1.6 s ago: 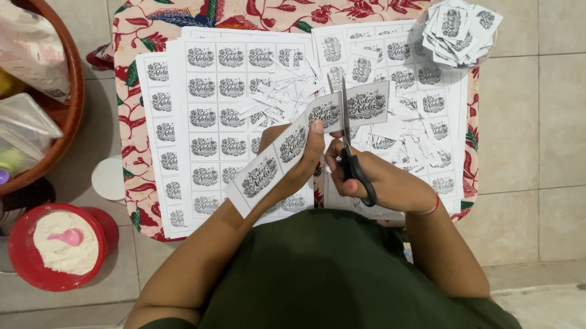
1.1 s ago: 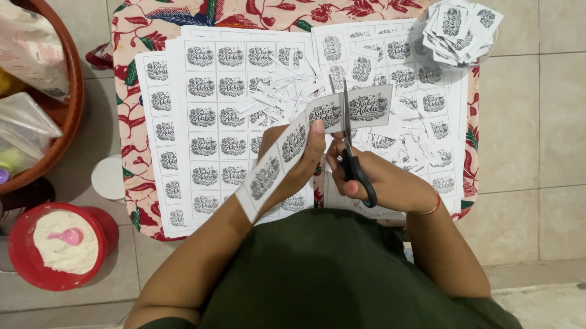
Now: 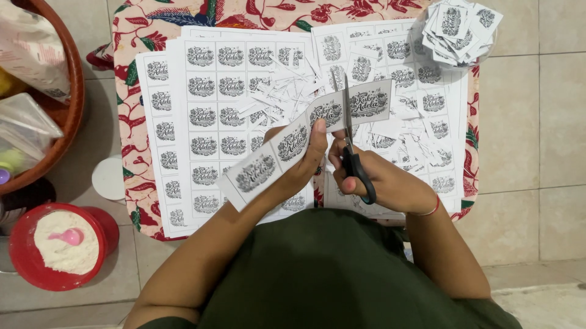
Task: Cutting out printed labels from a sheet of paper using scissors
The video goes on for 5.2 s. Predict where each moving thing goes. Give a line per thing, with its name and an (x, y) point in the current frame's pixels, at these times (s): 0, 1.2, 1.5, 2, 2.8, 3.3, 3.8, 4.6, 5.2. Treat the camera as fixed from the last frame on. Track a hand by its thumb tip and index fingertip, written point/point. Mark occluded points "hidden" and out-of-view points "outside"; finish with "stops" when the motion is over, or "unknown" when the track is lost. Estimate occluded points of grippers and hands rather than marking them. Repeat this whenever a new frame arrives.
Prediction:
black-handled scissors: (351, 150) (350, 145) (350, 145) (363, 141) (350, 155) stops
paper strip of printed labels: (293, 143) (292, 140) (290, 141) (287, 139) (285, 153) stops
left hand: (331, 131)/(319, 148) (330, 127)/(322, 132) (335, 127)/(324, 121) (328, 137)/(325, 119) (330, 123)/(316, 161) (328, 126)/(314, 158) (329, 126)/(318, 154) (329, 130)/(319, 154) (329, 129)/(314, 157)
right hand: (339, 181)/(337, 173) (329, 180)/(339, 177) (330, 181)/(341, 180) (345, 171)/(337, 157) (341, 182)/(325, 154) (335, 188)/(317, 163) (336, 189)/(315, 156) (335, 188)/(317, 163) (335, 188)/(328, 177)

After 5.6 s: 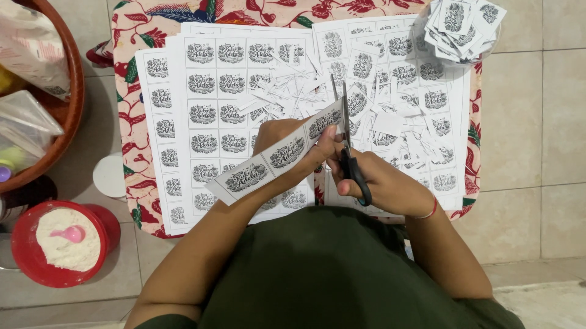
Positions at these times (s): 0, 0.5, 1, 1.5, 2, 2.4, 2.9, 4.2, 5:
black-handled scissors: (348, 150) (348, 149) (348, 148) (348, 147) (349, 147) (387, 119) (396, 121) (347, 148) (348, 149)
paper strip of printed labels: (285, 154) (286, 153) (285, 151) (282, 148) (281, 146) (296, 151) (318, 117) (322, 116) (323, 117)
left hand: (333, 125)/(311, 156) (332, 125)/(307, 157) (333, 125)/(301, 159) (331, 125)/(298, 160) (339, 123)/(313, 155) (339, 135)/(318, 162) (321, 126)/(298, 155) (324, 121)/(307, 152) (326, 121)/(308, 152)
right hand: (335, 186)/(329, 171) (335, 186)/(331, 174) (332, 183)/(333, 175) (329, 183)/(338, 177) (329, 183)/(342, 182) (344, 133)/(346, 131) (369, 147)/(364, 122) (334, 185)/(330, 174) (332, 184)/(329, 175)

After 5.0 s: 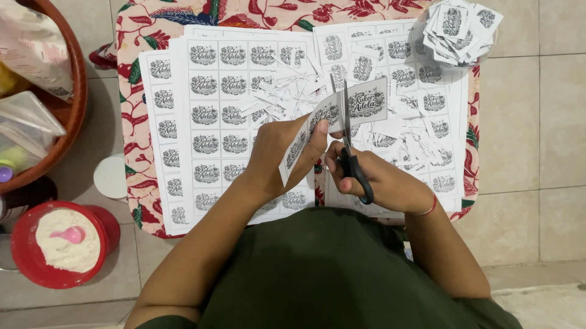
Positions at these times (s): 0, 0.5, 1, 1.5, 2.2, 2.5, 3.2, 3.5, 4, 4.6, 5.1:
black-handled scissors: (348, 149) (348, 147) (348, 145) (349, 144) (388, 124) (362, 134) (344, 154) stops
paper strip of printed labels: (324, 117) (325, 117) (324, 116) (324, 114) (315, 135) (311, 136) (310, 135) (308, 136) (307, 137) (306, 136) (303, 133)
left hand: (327, 121)/(309, 152) (326, 122)/(312, 149) (327, 123)/(312, 148) (326, 121)/(311, 149) (333, 125)/(312, 154) (336, 123)/(315, 149) (333, 127)/(312, 145) (334, 128)/(311, 147) (336, 127)/(309, 147) (333, 128)/(303, 149) (336, 124)/(298, 145)
right hand: (333, 183)/(329, 175) (332, 183)/(332, 174) (329, 181)/(335, 174) (329, 181)/(339, 177) (343, 133)/(344, 133) (338, 168)/(335, 137) (334, 185)/(317, 154) (332, 184)/(319, 160) (333, 185)/(320, 162) (332, 187)/(325, 169) (330, 188)/(327, 172)

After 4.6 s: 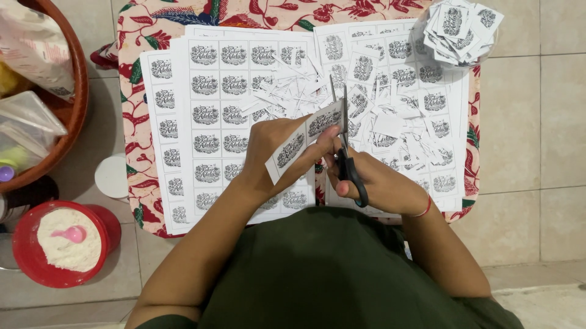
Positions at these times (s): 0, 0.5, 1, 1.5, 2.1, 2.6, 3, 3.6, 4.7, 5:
black-handled scissors: (345, 152) (345, 150) (345, 147) (346, 146) (346, 144) (376, 121) (404, 108) (409, 103) (342, 146) (342, 146)
paper strip of printed labels: (307, 135) (304, 132) (303, 130) (303, 128) (304, 127) (308, 128) (306, 132) (333, 115) (331, 110) (331, 109)
printed paper label: hidden hidden hidden hidden hidden hidden hidden (354, 110) (359, 100) (360, 99)
left hand: (334, 127)/(304, 148) (337, 123)/(299, 145) (340, 128)/(318, 144) (334, 130)/(319, 148) (330, 133)/(320, 141) (334, 131)/(317, 149) (326, 125)/(309, 144) (319, 127)/(297, 148) (322, 121)/(308, 139) (323, 122)/(309, 140)
right hand: (333, 186)/(326, 168) (331, 188)/(328, 171) (329, 185)/(329, 171) (328, 181)/(324, 165) (325, 179)/(334, 174) (339, 142)/(341, 139) (359, 120)/(360, 123) (365, 117)/(368, 117) (328, 177)/(320, 165) (328, 175)/(319, 163)

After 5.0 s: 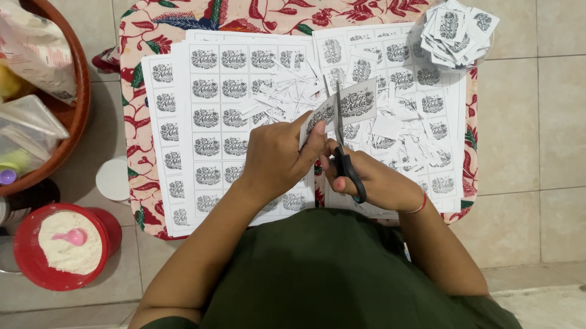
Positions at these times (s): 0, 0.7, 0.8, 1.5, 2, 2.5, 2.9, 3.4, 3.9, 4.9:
black-handled scissors: (341, 149) (343, 146) (343, 146) (344, 144) (343, 144) (385, 118) (389, 108) (347, 158) (347, 154) (345, 154)
paper strip of printed labels: (330, 112) (330, 111) (330, 111) (328, 111) (319, 115) (323, 124) (333, 136) (321, 115) stops
printed paper label: (358, 102) (360, 101) (360, 101) (360, 99) (321, 107) stops
left hand: (321, 125)/(308, 143) (322, 122)/(310, 141) (324, 123)/(309, 139) (325, 122)/(307, 151) (326, 119)/(305, 152) (327, 130)/(307, 152) (329, 141)/(310, 157) (325, 124)/(299, 156) (323, 121)/(298, 156) (320, 120)/(295, 160)
right hand: (327, 178)/(318, 166) (323, 182)/(328, 172) (323, 182)/(328, 171) (317, 177)/(328, 174) (322, 179)/(336, 178) (339, 131)/(339, 131) (354, 127)/(353, 126) (347, 187)/(337, 140) (341, 187)/(330, 152) (332, 191)/(328, 173)

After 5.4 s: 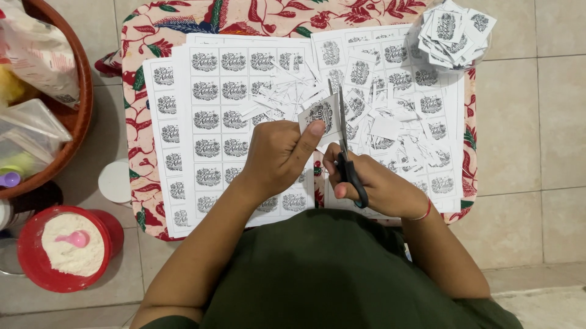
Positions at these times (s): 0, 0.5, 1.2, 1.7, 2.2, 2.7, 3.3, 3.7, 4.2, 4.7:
black-handled scissors: (344, 154) (345, 153) (344, 151) (346, 147) (368, 128) (353, 149) (338, 157) stops
paper strip of printed labels: (319, 118) (318, 118) (317, 118) (315, 118) (334, 138) (313, 122) (317, 123) stops
left hand: (318, 123)/(294, 160) (315, 121)/(293, 161) (313, 121)/(293, 161) (310, 122)/(293, 161) (325, 133)/(300, 158) (297, 117)/(286, 156) (308, 119)/(293, 153) (309, 119)/(293, 153) stops
right hand: (328, 189)/(328, 176) (329, 191)/(333, 177) (327, 186)/(334, 178) (326, 185)/(335, 181) (343, 151)/(337, 144) (353, 179)/(335, 137) (333, 189)/(320, 158) (329, 191)/(319, 165) stops

